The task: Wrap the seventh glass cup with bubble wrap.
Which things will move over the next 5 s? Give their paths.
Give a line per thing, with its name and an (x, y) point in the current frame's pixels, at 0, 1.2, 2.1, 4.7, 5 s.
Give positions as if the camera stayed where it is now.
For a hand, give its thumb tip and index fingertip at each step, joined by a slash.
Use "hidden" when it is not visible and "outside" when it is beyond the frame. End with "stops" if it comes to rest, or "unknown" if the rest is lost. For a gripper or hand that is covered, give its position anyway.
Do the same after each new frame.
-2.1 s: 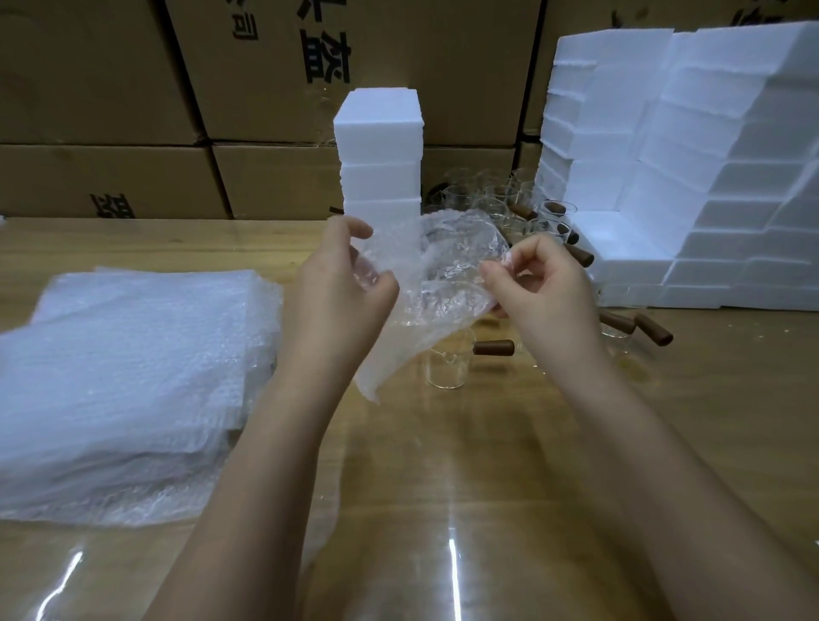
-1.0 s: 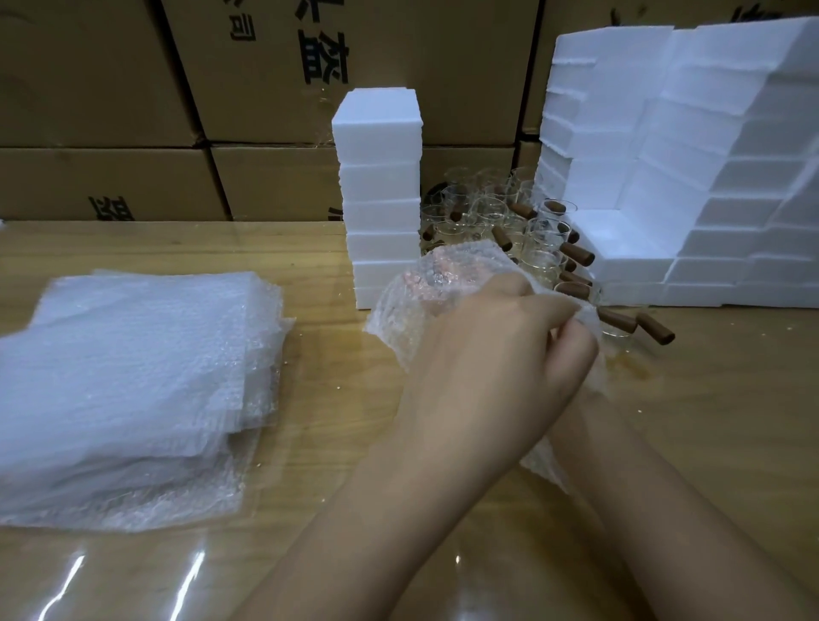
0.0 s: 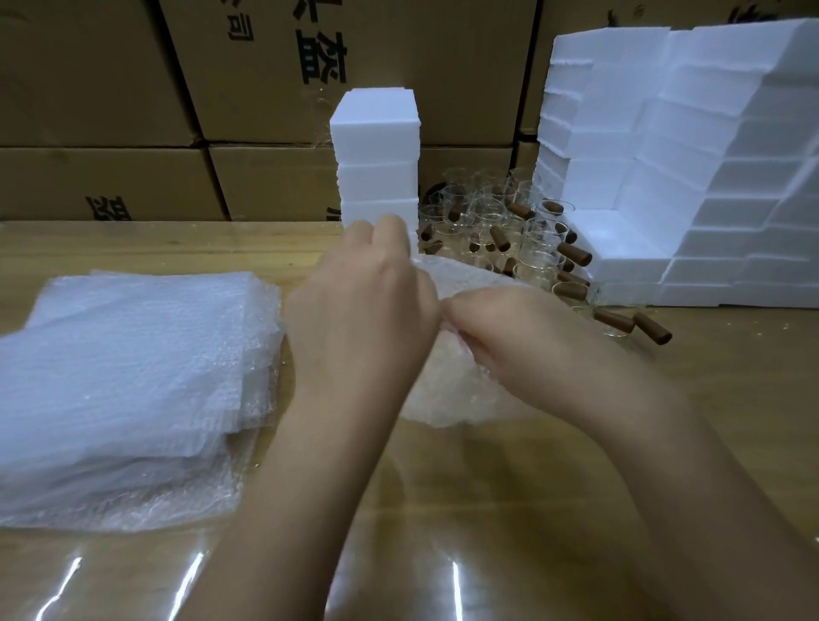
bubble wrap bag: (454, 352) (396, 368) (395, 240) (439, 334) (448, 362)
glass cup with wooden handle: hidden (550, 208) hidden (388, 347) (398, 358)
left hand: (393, 259)/(392, 255) (355, 261)/(364, 267) (505, 306)/(521, 278) (367, 310)/(393, 311) (392, 321)/(411, 316)
right hand: (467, 327)/(459, 351) (585, 225)/(569, 268) unknown

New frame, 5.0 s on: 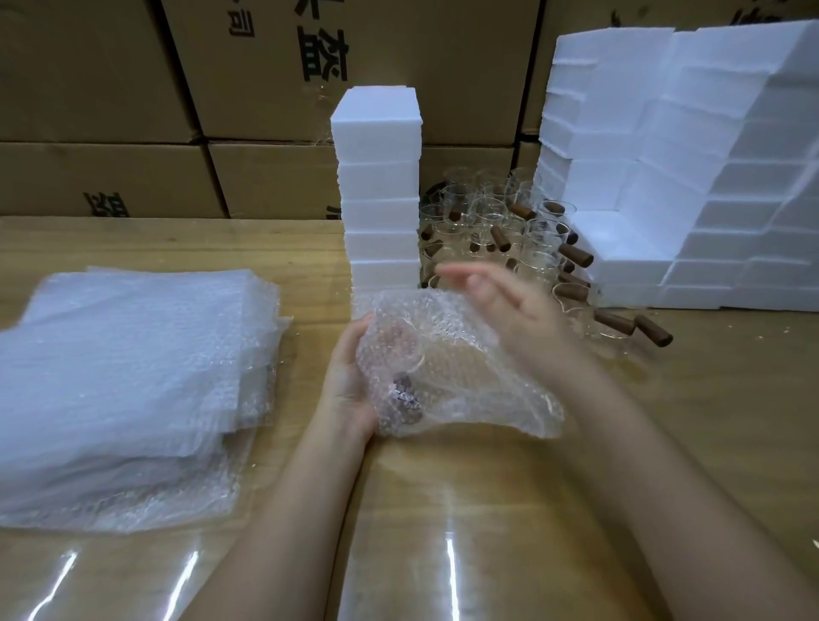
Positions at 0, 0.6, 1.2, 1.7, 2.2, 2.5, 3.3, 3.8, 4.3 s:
bubble wrap bag: (448, 362) (417, 374) (438, 369) (442, 368) (419, 353) (393, 337) (442, 352) (440, 351) (449, 361)
glass cup with wooden handle: (397, 359) (408, 368) (408, 370) (437, 368) (417, 356) (393, 343) (438, 350) (434, 347) (449, 359)
left hand: (392, 321)/(411, 316) (421, 317)/(444, 323) (391, 318)/(412, 323) (442, 346)/(439, 327) (415, 327)/(416, 314) (378, 311)/(385, 316) (448, 360)/(432, 317) (427, 338)/(416, 321) (451, 354)/(435, 318)
right hand: (461, 283)/(434, 273) (397, 398)/(414, 367) (496, 335)/(456, 293) (463, 337)/(461, 334) (442, 318)/(451, 310) (406, 384)/(397, 336) (439, 353)/(422, 324) (456, 299)/(447, 297) (459, 333)/(449, 311)

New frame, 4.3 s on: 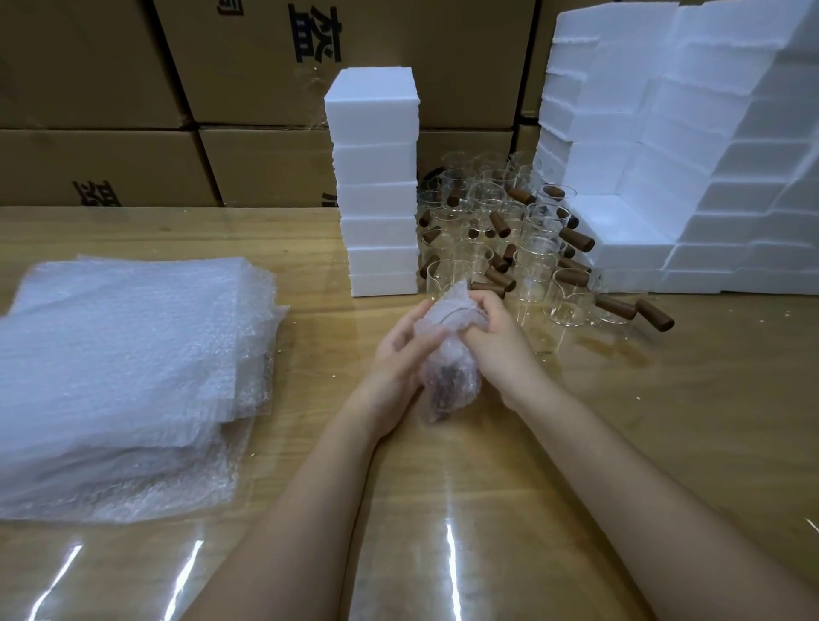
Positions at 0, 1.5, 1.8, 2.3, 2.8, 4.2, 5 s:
bubble wrap bag: (449, 348) (424, 316) (442, 322) (435, 325) (466, 348) (431, 348) (450, 347)
glass cup with wooden handle: (449, 346) (426, 325) (442, 327) (435, 330) (466, 351) (431, 351) (439, 350)
left hand: (451, 340)/(434, 305) (407, 337)/(418, 330) (422, 352)/(412, 281) (414, 342)/(413, 295) (500, 375)/(466, 300) (457, 368)/(436, 314) (466, 371)/(439, 314)
right hand: (459, 319)/(449, 298) (440, 331)/(445, 301) (452, 328)/(459, 297) (442, 327)/(452, 297) (445, 331)/(455, 352) (409, 365)/(433, 368) (659, 212)/(644, 196)

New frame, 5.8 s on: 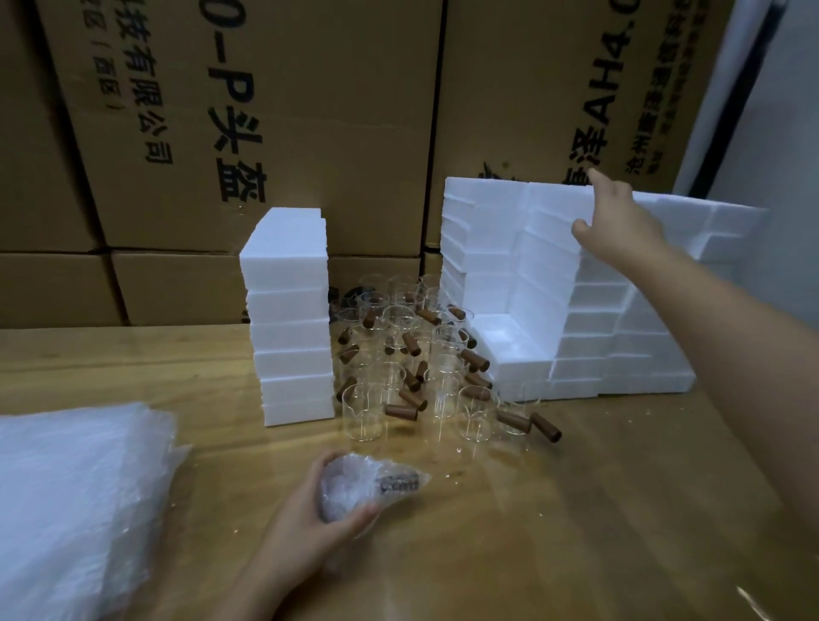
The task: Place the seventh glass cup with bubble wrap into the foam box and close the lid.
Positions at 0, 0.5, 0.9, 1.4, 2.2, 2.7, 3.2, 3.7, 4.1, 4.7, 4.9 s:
bubble wrap bag: (361, 485) (340, 447) (320, 394) (336, 444) (342, 472) (344, 473) (347, 469) (351, 472) (347, 471) (339, 478) (339, 478)
glass cup with wooden handle: (352, 488) (330, 453) (314, 405) (324, 451) (335, 475) (338, 476) (339, 474) (341, 479) (340, 477) (334, 481) (334, 481)
white foam box base: (585, 205) (514, 161) (381, 421) (360, 508) (369, 513) (365, 512) (373, 510) (372, 513) (374, 513) (362, 531) (362, 531)
left hand: (377, 515)/(353, 451) (355, 463)/(325, 420) (294, 401)/(300, 383) (353, 470)/(318, 427) (357, 504)/(330, 431) (325, 461)/(338, 434) (365, 509)/(333, 493) (360, 498)/(339, 480) (359, 487)/(326, 505) (282, 461)/(297, 458) (284, 466)/(298, 459)
right hand: (583, 218)/(594, 171) (554, 222)/(555, 190) (425, 469)/(408, 451) (436, 517)/(421, 511) (434, 517)/(421, 509) (436, 517)/(421, 511) (435, 514)/(420, 509) (435, 515)/(420, 510) (434, 515)/(421, 510) (524, 362)/(514, 341) (590, 254)/(599, 206)

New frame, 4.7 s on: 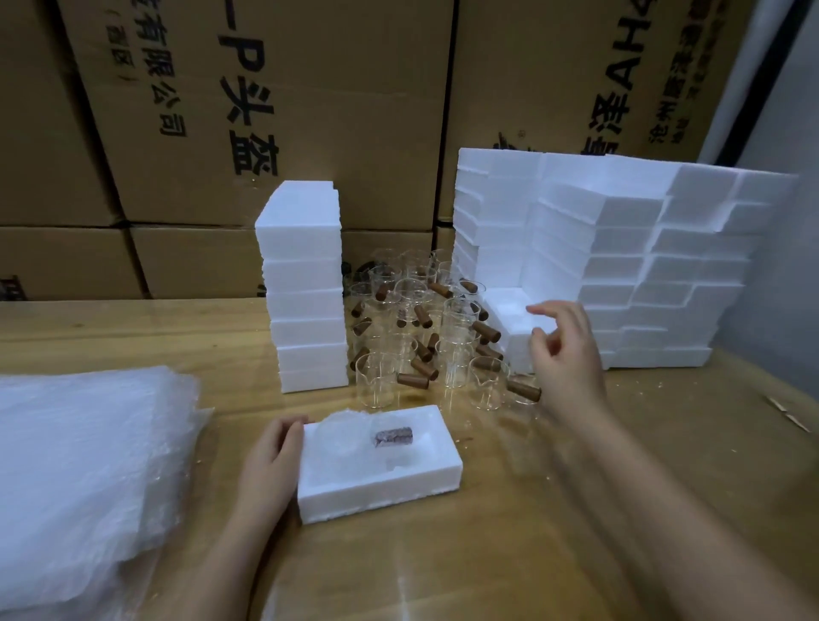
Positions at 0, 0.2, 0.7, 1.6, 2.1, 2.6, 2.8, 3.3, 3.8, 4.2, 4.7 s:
white foam box base: (379, 465) (379, 465) (379, 465) (379, 465) (379, 465) (379, 465) (379, 465) (378, 499) stops
white foam box lid: (603, 205) (603, 205) (599, 199) (392, 421) (386, 425) stops
left hand: (299, 423)/(313, 421) (301, 428)/(314, 422) (298, 429)/(312, 423) (306, 390)/(302, 409) (308, 396)/(308, 409) (311, 397)/(313, 413) (311, 397)/(312, 439) (326, 477)/(310, 388) (333, 507)/(307, 389) (336, 500)/(308, 387) (334, 508)/(310, 391)
right hand: (535, 331)/(525, 310) (606, 222)/(617, 173) (626, 225)/(629, 177) (453, 397)/(443, 411) (443, 400)/(441, 406) (437, 392)/(428, 372) (435, 394)/(431, 371) (436, 392)/(430, 373) (479, 383)/(462, 386) (443, 425)/(433, 382) (445, 425)/(432, 383)

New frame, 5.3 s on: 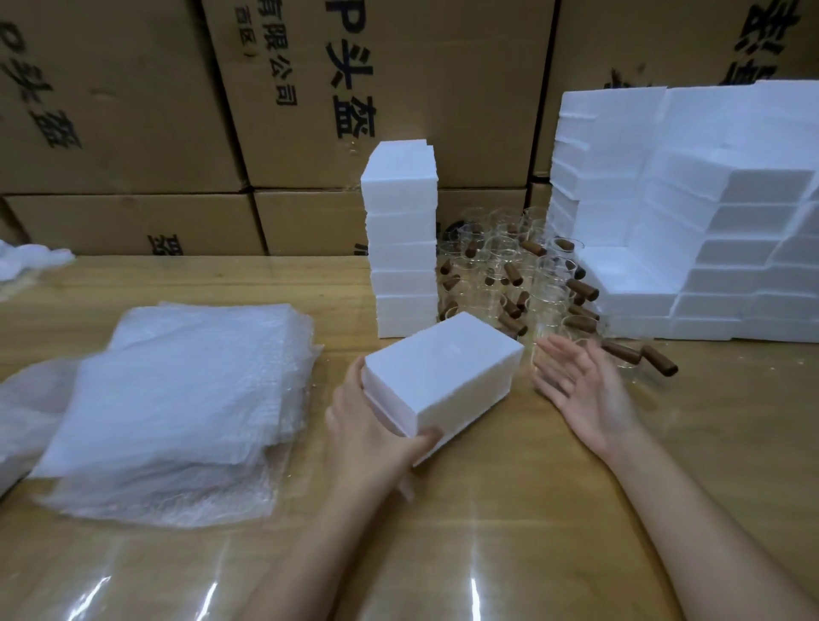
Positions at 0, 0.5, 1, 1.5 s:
white foam box base: (448, 405) (383, 391) (382, 373) (394, 369)
white foam box lid: (442, 365) (377, 361) (383, 343) (395, 340)
left hand: (440, 436)/(364, 354) (409, 420)/(297, 395) (425, 389)/(328, 393) (445, 382)/(339, 389)

